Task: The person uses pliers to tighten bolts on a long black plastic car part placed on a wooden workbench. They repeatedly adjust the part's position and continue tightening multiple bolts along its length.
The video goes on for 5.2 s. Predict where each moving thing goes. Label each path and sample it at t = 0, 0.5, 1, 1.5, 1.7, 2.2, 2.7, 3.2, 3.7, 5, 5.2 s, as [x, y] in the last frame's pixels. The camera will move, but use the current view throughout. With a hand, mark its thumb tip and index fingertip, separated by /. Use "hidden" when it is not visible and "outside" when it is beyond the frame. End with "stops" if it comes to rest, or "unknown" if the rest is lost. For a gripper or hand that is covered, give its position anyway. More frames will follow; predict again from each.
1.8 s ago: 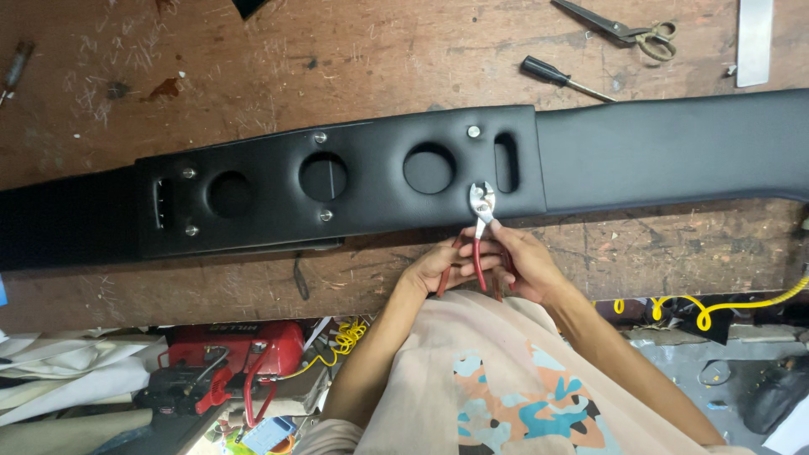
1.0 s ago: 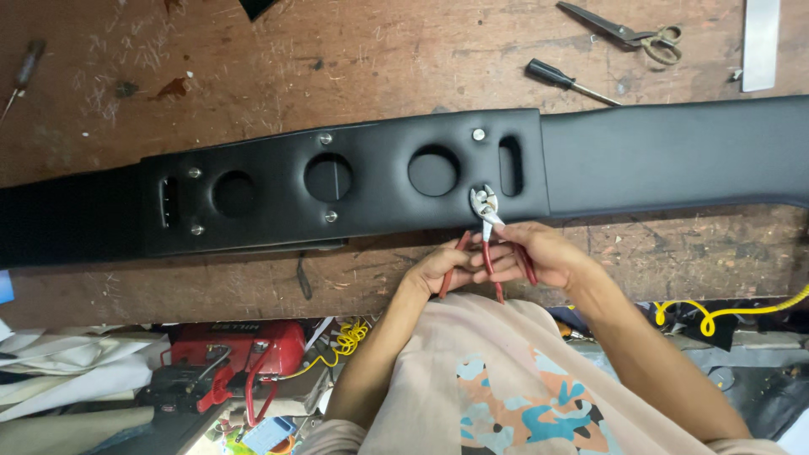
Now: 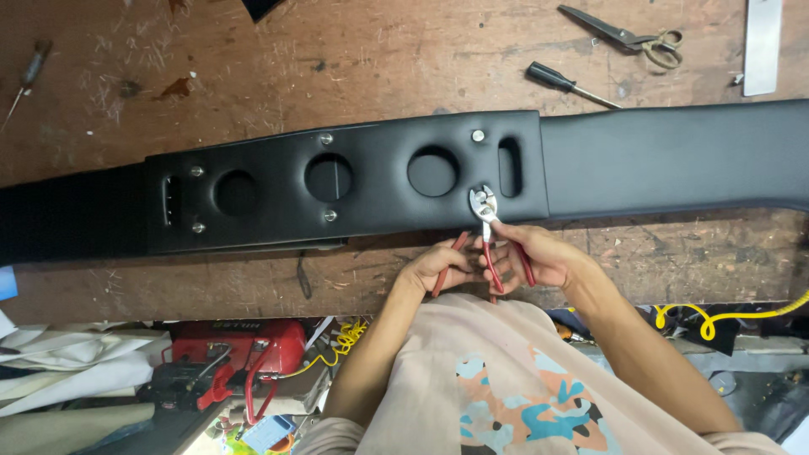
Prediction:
red-handled slip-joint pliers: [492, 231] [488, 232] [478, 230] [489, 231] [476, 232] [489, 231] [484, 231] [492, 228] [479, 229] [504, 221] [513, 229]
left hand: [467, 269]/[486, 243] [467, 268]/[485, 243] [470, 258]/[470, 241] [462, 268]/[484, 244] [465, 262]/[469, 243] [467, 269]/[491, 246] [472, 258]/[480, 239] [466, 263]/[489, 240] [471, 257]/[474, 244] [466, 261]/[489, 238] [463, 259]/[487, 235]
right hand: [497, 221]/[478, 247] [492, 223]/[479, 248] [485, 218]/[466, 241] [490, 221]/[484, 249] [481, 219]/[463, 242] [490, 217]/[480, 246] [488, 218]/[469, 243] [491, 217]/[482, 246] [480, 218]/[465, 241] [491, 222]/[488, 236] [503, 229]/[494, 244]

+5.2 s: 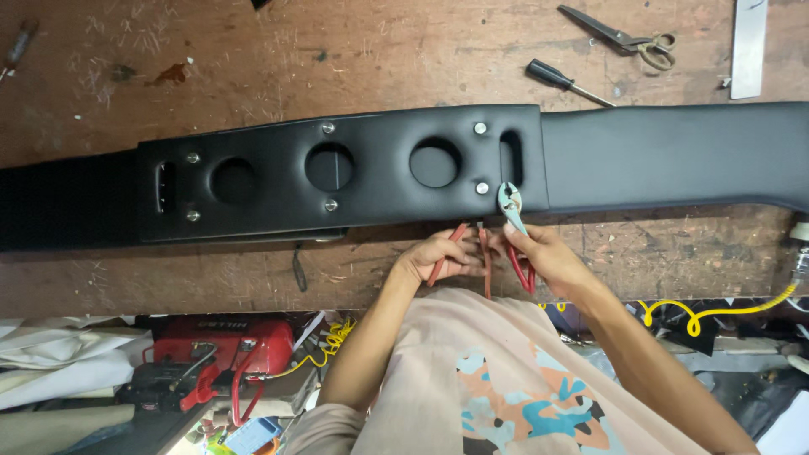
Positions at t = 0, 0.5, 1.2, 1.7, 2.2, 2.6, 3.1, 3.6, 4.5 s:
red-handled slip-joint pliers: [516, 229] [498, 228] [494, 226] [494, 225] [502, 226] [503, 227] [492, 228] [491, 231] [484, 230]
right hand: [506, 229]/[497, 244] [492, 231]/[475, 235] [497, 209]/[473, 235] [493, 211]/[482, 242] [498, 212]/[484, 238] [493, 222]/[482, 243] [487, 229]/[472, 244] [492, 219]/[476, 247] [482, 214]/[475, 244]

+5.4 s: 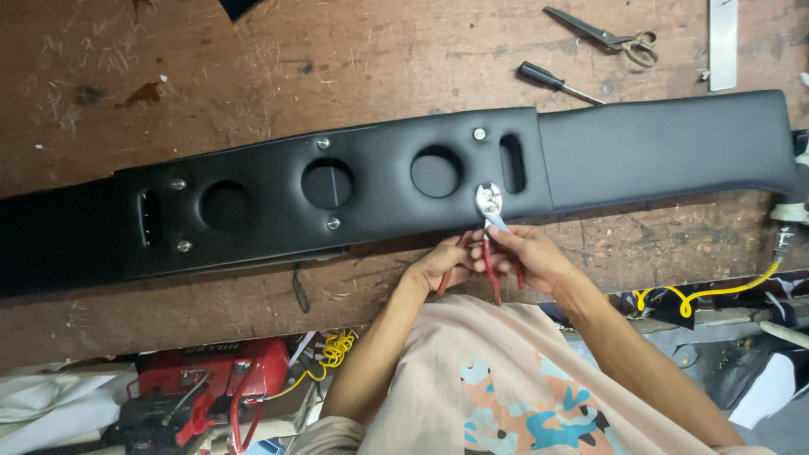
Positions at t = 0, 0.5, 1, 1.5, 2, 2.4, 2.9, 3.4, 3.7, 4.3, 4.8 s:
red-handled slip-joint pliers: [494, 230] [497, 227] [505, 228] [506, 221] [507, 216] [501, 217] [486, 221] [483, 223] [491, 227] [500, 220] [488, 219]
left hand: [479, 262]/[484, 245] [473, 263]/[491, 240] [471, 263]/[493, 240] [472, 259]/[491, 238] [476, 259]/[495, 237] [475, 260]/[490, 238] [474, 257]/[479, 246] [471, 253]/[465, 253] [474, 253]/[476, 249] [470, 262]/[490, 243] [470, 243]/[478, 251]
right hand: [493, 227]/[477, 237] [496, 228]/[479, 241] [501, 226]/[498, 245] [504, 217]/[496, 243] [496, 215]/[505, 241] [488, 217]/[493, 242] [476, 216]/[473, 243] [475, 215]/[466, 241] [489, 227]/[473, 249] [494, 222]/[500, 248] [480, 217]/[478, 246]

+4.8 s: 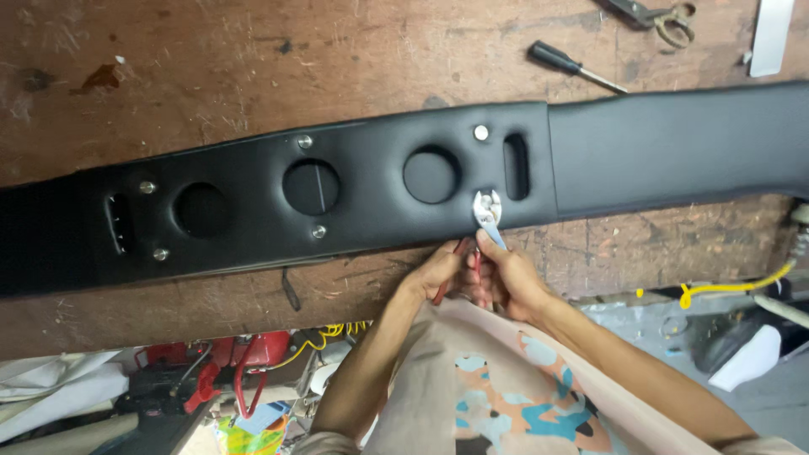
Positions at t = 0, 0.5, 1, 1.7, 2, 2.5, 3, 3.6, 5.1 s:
long black padded car panel: [372, 182] [372, 182] [372, 182] [372, 182] [372, 182] [372, 182] [372, 182] [372, 182] [385, 172]
red-handled slip-joint pliers: [489, 236] [485, 247] [508, 244] [487, 237] [517, 253] [628, 269] hidden hidden [521, 266]
orange-handled combination pliers: [458, 264] [452, 272] [473, 261] [456, 265] [464, 265] [456, 279] [436, 310] [465, 317] [389, 49]
left hand: [470, 248]/[477, 257] [474, 249]/[477, 257] [469, 277]/[492, 253] [468, 263]/[479, 251] [483, 269]/[493, 260] [461, 307]/[477, 277] [454, 319]/[456, 312] [486, 342]/[489, 321] [466, 172]/[506, 139]
right hand: [480, 233]/[477, 265] [480, 240]/[464, 269] [503, 240]/[507, 270] [476, 226]/[480, 261] [510, 249]/[495, 274] [594, 265]/[586, 274] outside outside [569, 220]/[603, 203]

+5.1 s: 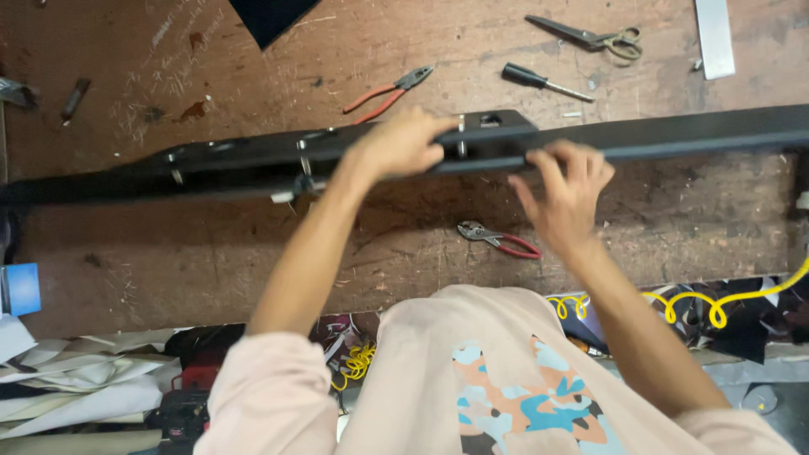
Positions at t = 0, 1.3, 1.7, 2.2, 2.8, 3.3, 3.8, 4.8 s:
long black padded car panel: [373, 152] [358, 169] [362, 164] [358, 175] [370, 177] stops
red-handled slip-joint pliers: [497, 239] [497, 239] [478, 243] [483, 254] [439, 262] [421, 276] [428, 274] [428, 280]
orange-handled combination pliers: [392, 91] [392, 91] [392, 91] [392, 91] [392, 91] [401, 86] [273, 130] [328, 272]
left hand: [432, 150]/[461, 127] [443, 186]/[452, 145] [443, 185]/[449, 145] [438, 211]/[437, 171] [330, 184]/[321, 174] [398, 102]/[397, 86] [279, 157]/[300, 147] [320, 302]/[348, 259]
right hand: [515, 183]/[531, 158] [515, 228]/[524, 224] [478, 256]/[481, 233] [478, 258]/[475, 262] [431, 269]/[432, 269] [413, 282]/[411, 280] [422, 279]/[418, 279] [423, 290]/[420, 287]

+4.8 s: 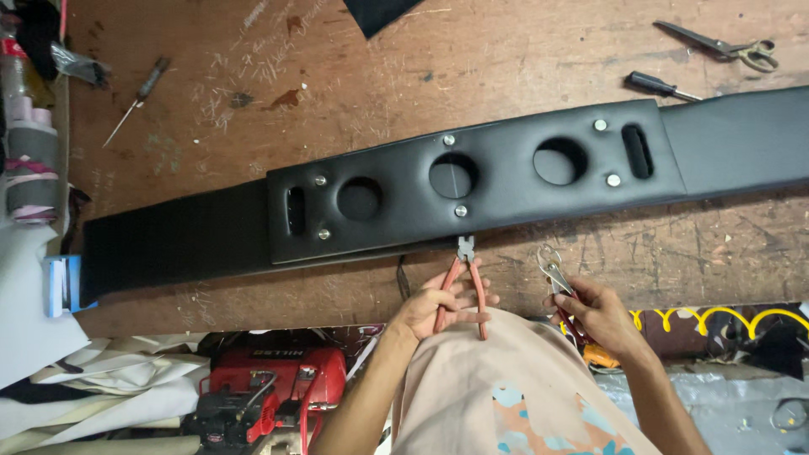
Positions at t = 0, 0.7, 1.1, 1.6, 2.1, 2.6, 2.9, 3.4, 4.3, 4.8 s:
red-handled slip-joint pliers: [560, 286] [528, 267] [485, 243] [481, 240] [477, 241] [474, 244] [459, 245] [462, 243] [478, 235] [481, 243]
left hand: [456, 308]/[477, 261] [471, 274]/[486, 253] [466, 283]/[485, 258] [468, 283]/[483, 260] [466, 282]/[482, 261] [472, 291]/[484, 270] [466, 280]/[478, 272] [465, 269]/[480, 263] [478, 281]/[483, 266] [471, 286]/[488, 274]
right hand: [559, 297]/[550, 293] [530, 286]/[518, 279] [494, 254]/[476, 246] [489, 244]/[476, 259] [486, 233]/[473, 255] [477, 238]/[469, 261] [469, 240]/[453, 259] [470, 237]/[457, 255] [481, 226]/[468, 249] [482, 237]/[475, 255]

